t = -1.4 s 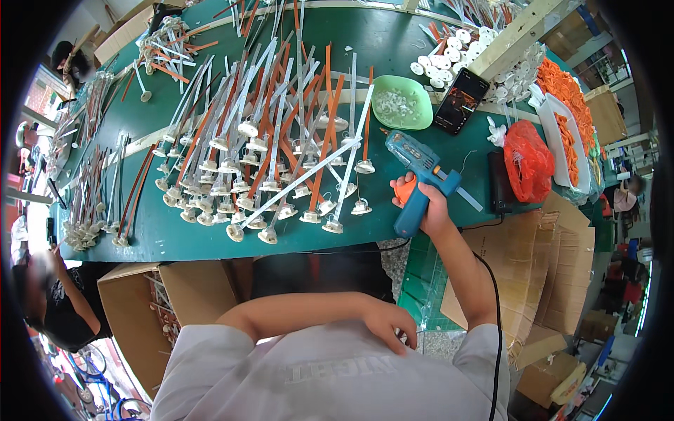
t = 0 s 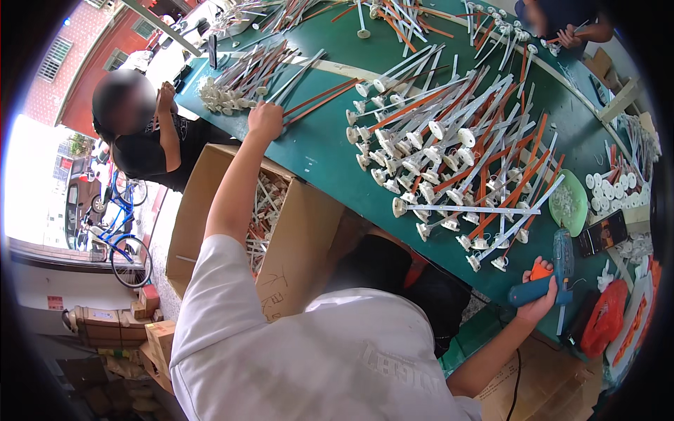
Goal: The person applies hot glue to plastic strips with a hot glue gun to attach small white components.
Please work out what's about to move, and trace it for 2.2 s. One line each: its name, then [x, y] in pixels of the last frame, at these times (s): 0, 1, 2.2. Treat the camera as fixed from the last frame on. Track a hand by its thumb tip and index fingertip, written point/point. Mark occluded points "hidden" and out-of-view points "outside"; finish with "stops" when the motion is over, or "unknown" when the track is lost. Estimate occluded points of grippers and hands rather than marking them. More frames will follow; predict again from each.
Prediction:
blue hot glue gun: [558, 274] [551, 270] [465, 318]
orange strip with white round base: [313, 101] [430, 213] [434, 212]
left hand: [279, 118]/[280, 116] [433, 230]/[442, 224] [446, 241]/[450, 239]
right hand: [556, 276]/[551, 265] [548, 274]/[545, 264] [444, 334]/[455, 318]

